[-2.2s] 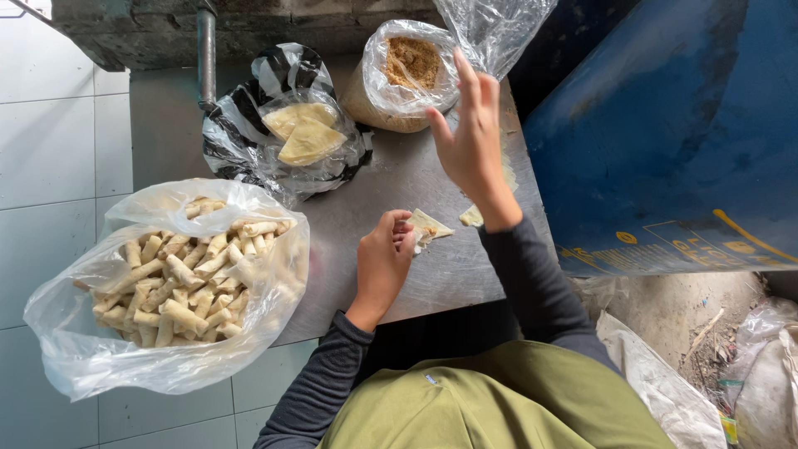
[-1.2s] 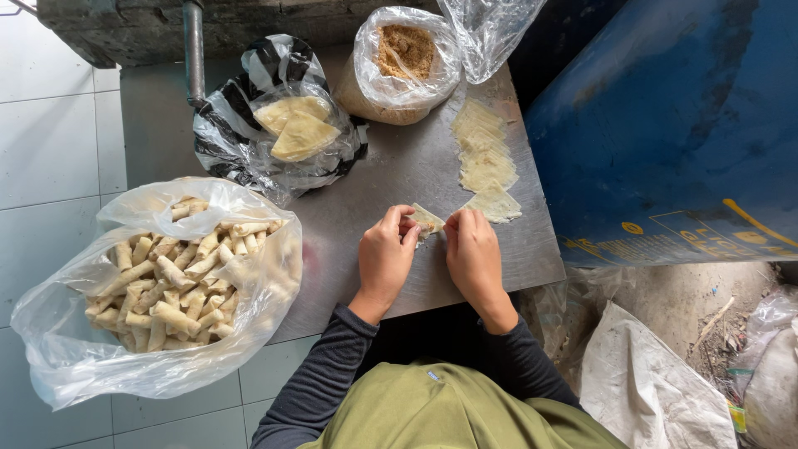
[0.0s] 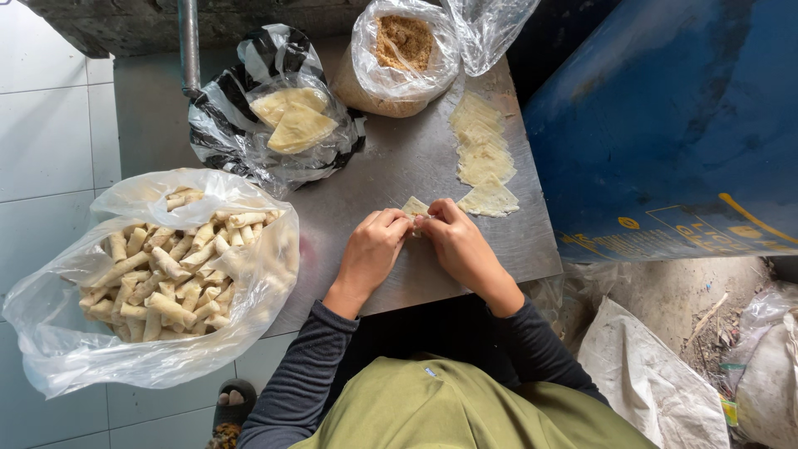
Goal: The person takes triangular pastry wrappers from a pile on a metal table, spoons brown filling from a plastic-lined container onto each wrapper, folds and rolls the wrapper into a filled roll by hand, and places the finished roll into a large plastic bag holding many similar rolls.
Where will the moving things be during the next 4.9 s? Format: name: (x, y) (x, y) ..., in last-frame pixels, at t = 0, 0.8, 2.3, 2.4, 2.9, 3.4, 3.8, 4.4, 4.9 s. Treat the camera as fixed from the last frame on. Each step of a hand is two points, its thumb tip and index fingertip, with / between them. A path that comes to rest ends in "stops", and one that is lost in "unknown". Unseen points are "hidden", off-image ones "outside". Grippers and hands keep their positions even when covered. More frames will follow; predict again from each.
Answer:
triangular pastry wrapper: (415, 211) (417, 215) (416, 206) (416, 205) (419, 210) (413, 196) (428, 185) (364, 231) (357, 244)
left hand: (408, 234)/(410, 225) (403, 207)/(410, 202) (411, 207)/(403, 207) (411, 206)/(405, 205) (413, 212)/(405, 212) (413, 182)/(401, 176) (421, 188)/(435, 195) (378, 251)/(373, 239) (359, 264)/(365, 236)
right hand: (430, 235)/(418, 222) (421, 210)/(423, 203) (420, 205)/(429, 200) (420, 203)/(427, 197) (421, 208)/(427, 205) (435, 166)/(437, 167) (495, 192)/(494, 191) (479, 214)/(469, 205) (473, 210)/(467, 201)

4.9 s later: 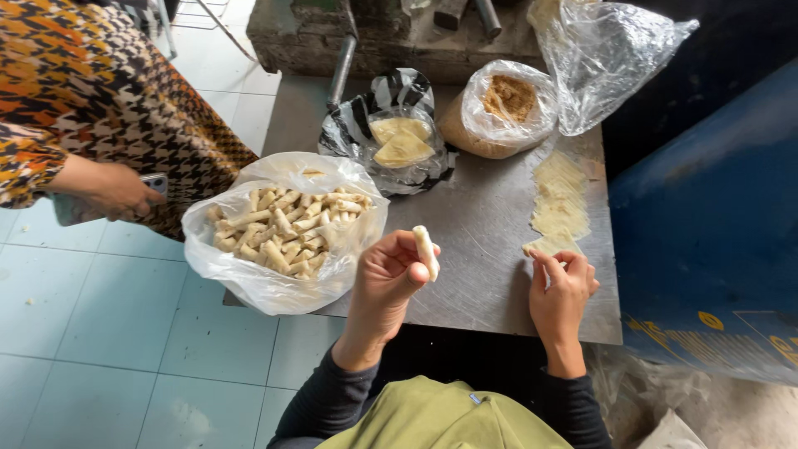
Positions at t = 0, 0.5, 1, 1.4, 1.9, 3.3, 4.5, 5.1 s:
triangular pastry wrapper: (545, 247) (531, 251) (506, 242) (500, 250) stops
small clear plastic spoon: hidden hidden hidden (506, 112) (504, 82) (520, 255) (535, 146) (506, 109)
left hand: (424, 267)/(433, 249) (333, 226)/(292, 200) (473, 235)/(472, 235) (474, 243)/(470, 240) (477, 244)/(472, 240) (479, 247)/(474, 244) (482, 251)/(484, 242) (489, 252)/(489, 244)
right hand: (535, 263)/(532, 253) (527, 254)/(531, 250) (487, 258)/(484, 250) (513, 155)/(529, 126) (516, 75)/(515, 74) (558, 265)/(547, 260) (560, 183)/(556, 166) (544, 185)/(554, 176)

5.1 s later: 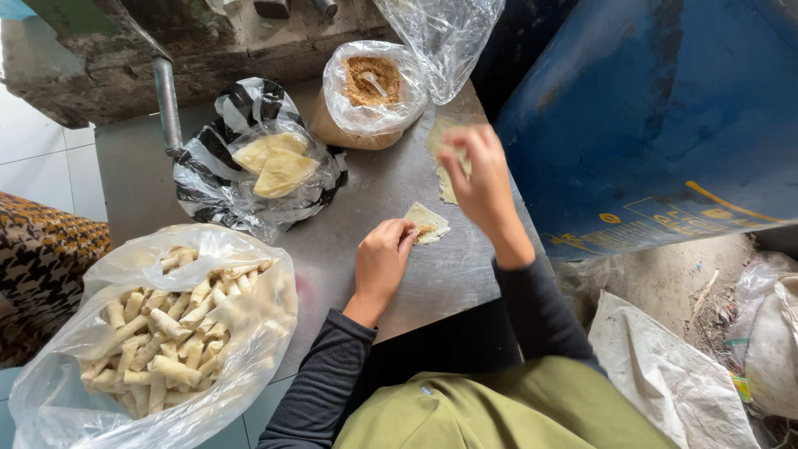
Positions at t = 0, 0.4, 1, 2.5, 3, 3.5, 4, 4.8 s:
triangular pastry wrapper: (426, 224) (423, 224) (416, 219) (416, 216) (414, 212) (418, 223) (413, 212) hidden
left hand: (413, 233)/(410, 225) (415, 236)/(413, 230) (411, 244)/(414, 233) (414, 218)/(407, 217) (408, 210)/(402, 209) (413, 225)/(409, 226) (405, 192)/(399, 191) (166, 352)/(130, 360)
right hand: (439, 152)/(445, 140) (446, 228)/(448, 224) (429, 242)/(420, 226) (415, 217)/(426, 212) (419, 211)/(427, 209) (425, 220)/(429, 218) (425, 174)/(434, 172) (462, 202)/(466, 193)

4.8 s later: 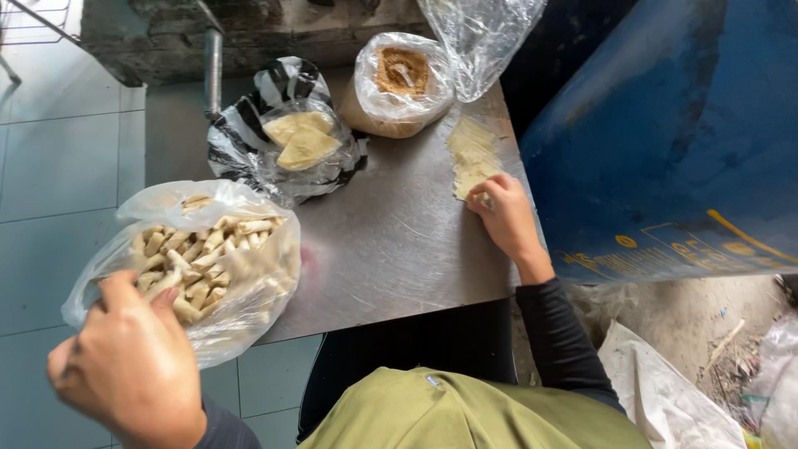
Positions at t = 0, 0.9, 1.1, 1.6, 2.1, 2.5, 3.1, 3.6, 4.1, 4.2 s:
triangular pastry wrapper: (474, 188) (516, 159) (460, 161) (429, 202) stops
small clear plastic spoon: (404, 75) (404, 75) (404, 75) (404, 75) (406, 71) (420, 75) (442, 188) (439, 211) (466, 158) (459, 127)
left hand: (171, 293)/(139, 294) (464, 204)/(478, 183) (420, 179)/(423, 180) (412, 201)/(406, 192) (410, 203)/(405, 191) (407, 205)/(403, 192) (408, 208)/(405, 194) (403, 207)/(399, 193) (408, 196)/(405, 194) (409, 195)/(407, 193)
right hand: (473, 204)/(477, 194) (516, 134)/(515, 135) (464, 163)/(466, 159) (404, 90)/(403, 65) (416, 58)/(415, 58) (451, 49)/(437, 58) (478, 174)/(466, 177) (473, 214)/(463, 212) (506, 169)/(495, 163) (497, 140)/(485, 132)

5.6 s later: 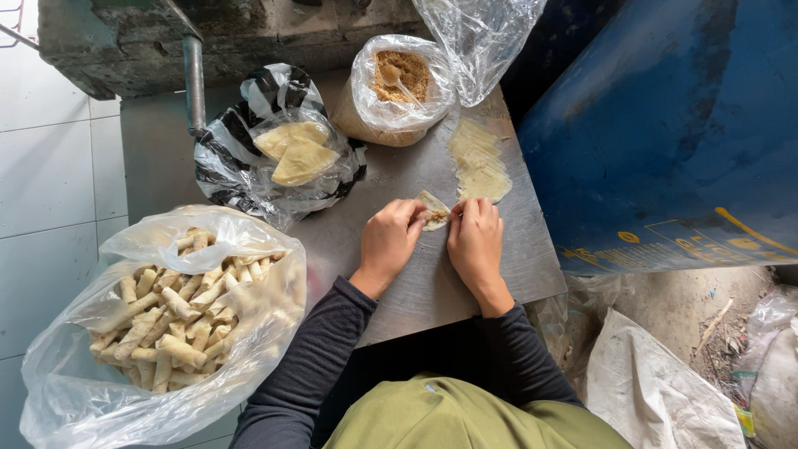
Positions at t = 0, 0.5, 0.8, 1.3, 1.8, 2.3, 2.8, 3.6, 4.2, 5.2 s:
triangular pastry wrapper: (433, 212) (426, 204) (426, 204) (425, 203) (427, 203) (425, 203) (426, 207) (346, 219) hidden hidden
left hand: (424, 219)/(422, 210) (422, 233)/(420, 223) (422, 216)/(419, 214) (424, 224)/(416, 213) (426, 208)/(422, 204) (428, 208)/(421, 201) (418, 194)/(405, 181) (349, 230)/(335, 236) (468, 208)/(472, 192) (475, 188)/(468, 185)
right hand: (454, 214)/(457, 212) (434, 225)/(432, 213) (431, 222)/(429, 214) (435, 212)/(438, 209) (431, 207)/(436, 201) (430, 203)/(434, 196) (429, 188)/(441, 174) (486, 169)/(492, 164) (496, 191)/(495, 178) (495, 157)/(496, 158)

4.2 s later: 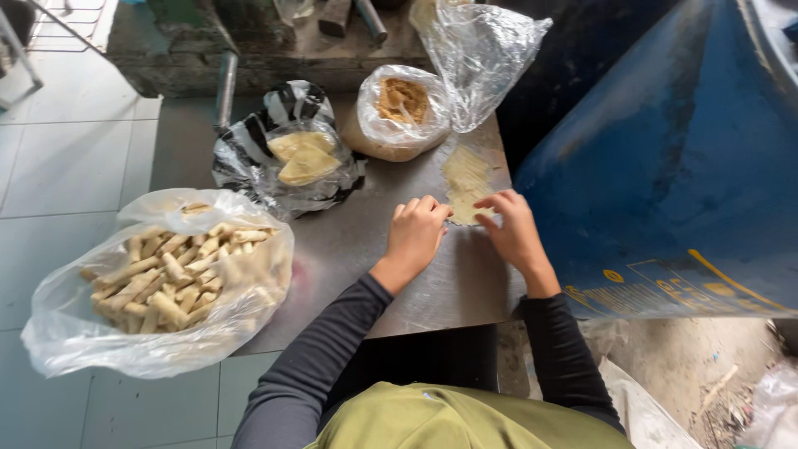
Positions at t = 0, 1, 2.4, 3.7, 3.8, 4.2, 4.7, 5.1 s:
triangular pastry wrapper: (466, 210) (473, 204) (408, 229) (389, 214) (389, 211) (420, 198) stops
left hand: (449, 227)/(453, 213) (459, 212)/(453, 208) (411, 222)/(399, 210) (400, 228)/(397, 225) (399, 227)/(396, 224) (423, 238)/(436, 220) (452, 228)/(460, 207) (453, 228)/(461, 206)
right hand: (478, 216)/(478, 204) (477, 184)/(479, 185) (438, 215)/(429, 202) (445, 198)/(428, 188) (450, 188)/(437, 180) (512, 210)/(489, 184) (513, 214)/(483, 197) (508, 146)/(482, 124)

